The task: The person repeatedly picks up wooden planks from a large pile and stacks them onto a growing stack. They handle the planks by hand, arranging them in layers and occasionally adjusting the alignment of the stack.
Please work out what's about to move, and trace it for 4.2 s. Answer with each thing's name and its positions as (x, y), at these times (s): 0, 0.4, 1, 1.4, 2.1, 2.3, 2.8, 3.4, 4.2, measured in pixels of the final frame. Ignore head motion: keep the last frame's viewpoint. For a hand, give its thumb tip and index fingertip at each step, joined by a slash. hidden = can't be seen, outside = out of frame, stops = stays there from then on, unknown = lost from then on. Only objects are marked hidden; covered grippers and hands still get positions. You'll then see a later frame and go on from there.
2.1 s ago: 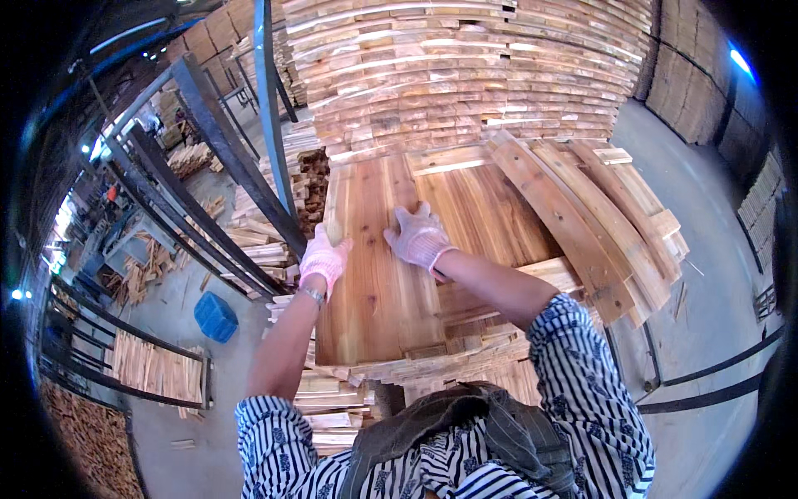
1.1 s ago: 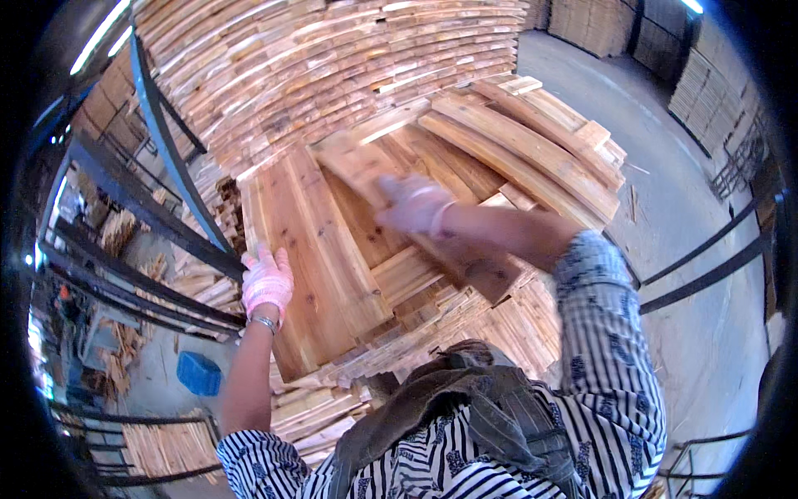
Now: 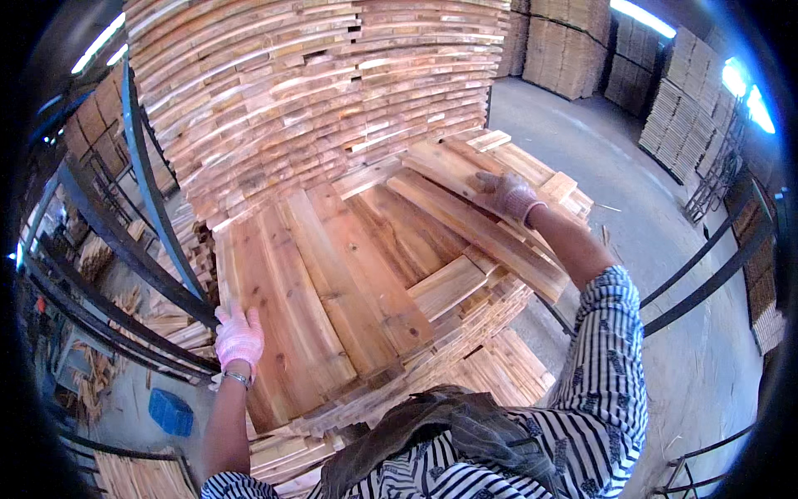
light wooden plank: (474, 231) (444, 234) (402, 245) (402, 245) (402, 245) (402, 245) (402, 245) hidden hidden
pale wooden plank: (480, 193) (470, 212) (431, 220) (429, 230) (429, 230) (429, 230) (429, 230) hidden hidden
pale narrow wooden plank: hidden (490, 194) (490, 194) (489, 190) (520, 184) (504, 180) (483, 190) hidden hidden
reddish wooden plank: (505, 171) (505, 171) (505, 171) (505, 171) (505, 171) (476, 186) (456, 218) hidden hidden
left hand: (248, 312)/(230, 302) (252, 311)/(232, 302) (249, 313)/(231, 304) (238, 315)/(221, 305) (238, 320)/(220, 309) (237, 322)/(221, 311) (247, 313)/(227, 306) (271, 312)/(246, 320) outside
right hand: (475, 197)/(478, 176) (443, 221)/(439, 190) (405, 216)/(407, 203) (462, 202)/(468, 181) (497, 194)/(492, 166) (476, 187)/(471, 164) (455, 189)/(454, 177) (446, 227)/(430, 210) (339, 469)/(343, 467)

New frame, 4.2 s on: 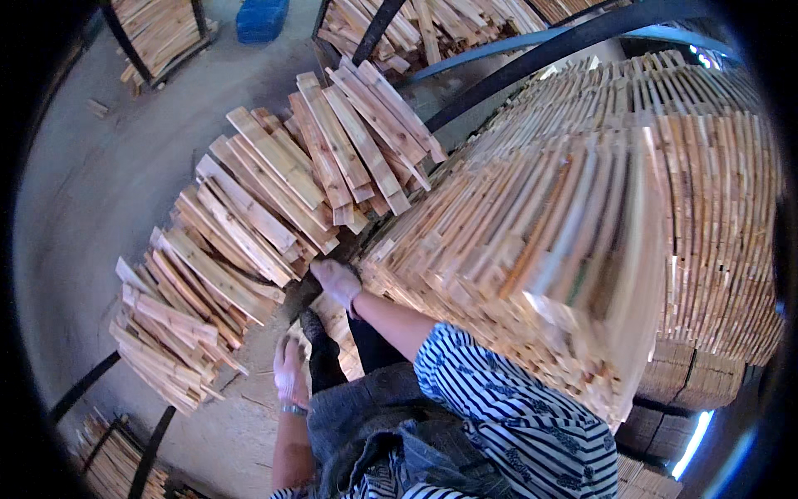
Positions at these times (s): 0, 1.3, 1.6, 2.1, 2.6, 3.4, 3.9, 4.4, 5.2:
bundle of wooden planks: (355, 137) (355, 137) (355, 137) (331, 125) (319, 137) (322, 225) (273, 230) (321, 400) (758, 332)
left hand: (293, 344)/(292, 335) (310, 372)/(305, 375) (284, 315)/(283, 313) (322, 169)/(311, 170) (315, 191)/(309, 188) (319, 296)/(321, 289) (306, 343)/(306, 324) (355, 464)/(318, 322) (747, 380)/(761, 330)
right hand: (320, 268)/(320, 269) (419, 140)/(418, 146) (407, 134)/(401, 149) (347, 146)/(357, 143) (321, 154)/(340, 142) (342, 271)/(344, 270) (326, 282)/(334, 244) outside/(550, 302) (715, 407)/(741, 381)

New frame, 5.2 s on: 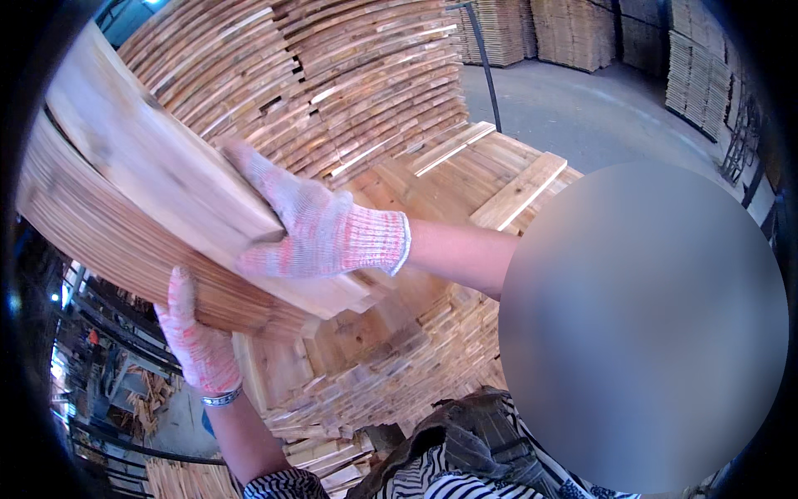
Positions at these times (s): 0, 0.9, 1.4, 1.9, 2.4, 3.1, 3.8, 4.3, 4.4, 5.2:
bundle of wooden planks: (187, 212) (354, 277) (357, 285) (354, 284) (379, 270) hidden hidden hidden hidden hidden
pinkish wooden plank: hidden (480, 169) (453, 190) (461, 195) (461, 195) (461, 195) (461, 195) hidden hidden hidden
pinkish wooden plank: hidden hidden hidden (475, 166) (496, 173) (496, 173) (496, 173) (496, 173) hidden hidden
brown wooden plank: hidden hidden hidden hidden hidden (517, 137) (524, 141) (538, 142) (538, 142) hidden
knotty wooden plank: hidden hidden hidden hidden hidden (480, 199) (480, 199) (482, 204) (493, 196) (518, 238)
left hand: (178, 274)/(168, 254) (331, 237)/(341, 236) (330, 244)/(342, 247) (327, 249)/(337, 251) (348, 224)/(357, 223) (390, 219)/(381, 218) (392, 227)/(379, 218) (395, 226)/(386, 215) (397, 236)/(386, 219) (408, 327)/(390, 286)
right hand: (249, 266)/(248, 147) (469, 164)/(474, 165) (441, 195)/(439, 170) (469, 166)/(468, 150) (408, 189)/(411, 161) (514, 164)/(508, 146) (515, 149)/(520, 148) (447, 201)/(447, 183) (460, 178)/(461, 163) (562, 196)/(568, 191)

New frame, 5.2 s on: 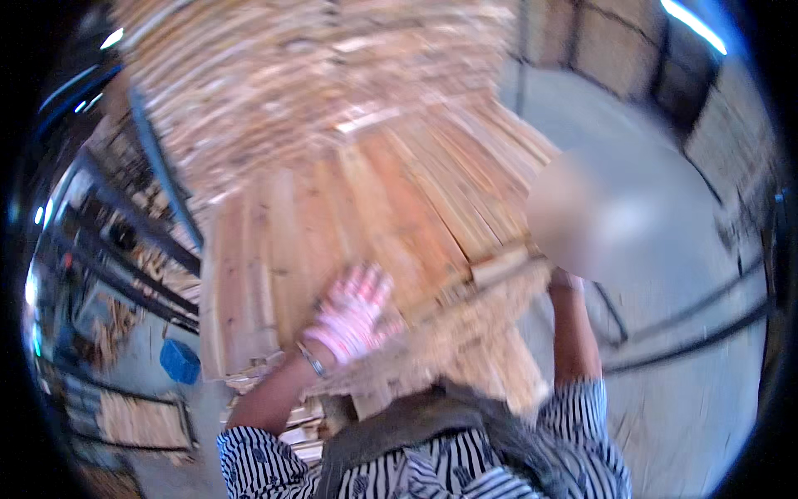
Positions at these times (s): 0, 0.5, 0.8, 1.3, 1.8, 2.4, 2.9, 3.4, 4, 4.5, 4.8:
knotty wooden plank: (524, 256) (588, 242) (461, 225) (278, 409) (291, 445) outside (373, 482) (367, 474) (365, 476) (370, 480) (326, 463)
small bunch of wooden planks: hidden hidden hidden hidden hidden (271, 365) (271, 365) (272, 374) (263, 390) (271, 408) (302, 434)
left hand: (395, 324)/(385, 277) (414, 363)/(401, 312) (402, 419)/(355, 335) (292, 372)/(303, 372) (280, 423)/(295, 404) outside (360, 490)/(370, 470) (354, 481)/(365, 462) (353, 482)/(361, 463) (357, 486)/(366, 469) (321, 467)/(329, 455)
right hand: (579, 229)/(585, 223) (624, 229)/(645, 226) (475, 317)/(490, 260) (384, 397)/(347, 371) (346, 429)/(313, 418) (328, 441)/(329, 429) (288, 379)/(280, 358) (291, 397)/(277, 377) (281, 409)/(270, 392) (287, 423)/(276, 401) (324, 455)/(317, 428)

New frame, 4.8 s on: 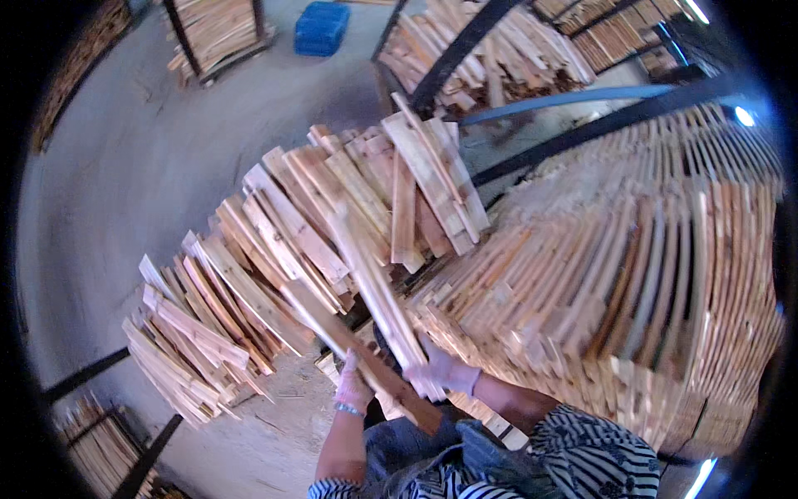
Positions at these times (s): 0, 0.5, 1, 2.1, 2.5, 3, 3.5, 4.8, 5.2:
pale plank with grey marks: hidden hidden hidden (712, 271) (681, 253) (681, 247) (705, 265) (656, 372) (660, 389)
pale wooden plank: hidden hidden hidden (672, 389) (676, 372) (678, 355) (686, 365) (659, 391) (656, 400)
left hand: (350, 353)/(366, 348) (405, 391)/(407, 359) unknown
right hand: (403, 376)/(415, 329) (457, 476)/(476, 408) (697, 437)/(743, 383) (664, 416)/(680, 396) (668, 400)/(683, 378) (673, 371)/(683, 346) (684, 362)/(698, 344) (650, 420)/(665, 399) (648, 440)/(664, 417)

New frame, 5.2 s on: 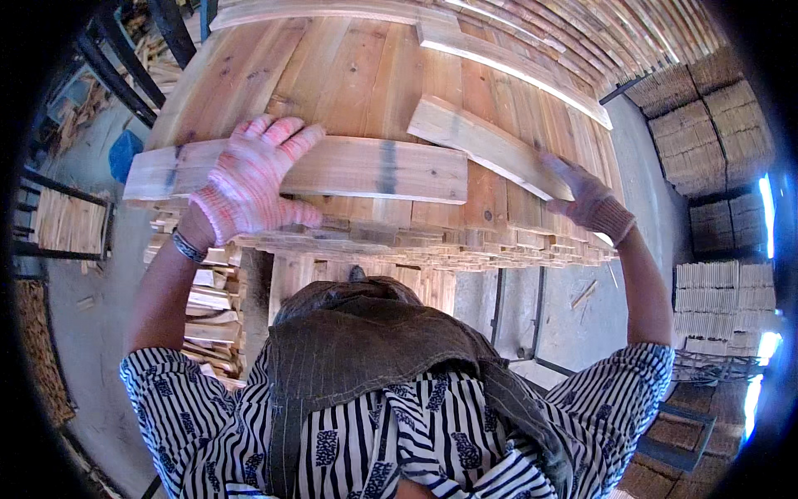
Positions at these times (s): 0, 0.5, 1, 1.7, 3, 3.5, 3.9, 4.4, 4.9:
pale plank with grey marks: (299, 168) (262, 173) (257, 165) hidden hidden hidden hidden hidden hidden
pale wooden plank: (505, 152) (557, 203) hidden hidden hidden hidden hidden hidden hidden
pinkish knotty wooden plank: hidden hidden (162, 397) (162, 397) (162, 397) (162, 397) (162, 397) (163, 365) (207, 386)
bunch of knotty wooden planks: hidden hidden hidden hidden hidden (201, 337) (201, 337) (199, 338) (221, 372)
left hand: (308, 216)/(314, 130) (324, 227)/(322, 151) (342, 229)/(328, 164) (280, 396)/(268, 384) (293, 401)/(291, 392) (250, 388)/(251, 386) (223, 359)/(229, 364) (219, 347)/(224, 360) (252, 402)/(261, 396)
right hand: (559, 211)/(554, 163) (600, 245)/(587, 199) (561, 232)/(553, 184) (118, 449)/(64, 346) (271, 445)/(252, 427) (312, 386)/(316, 375) (240, 347)/(243, 330) (234, 355)/(232, 336) (260, 397)/(268, 389)

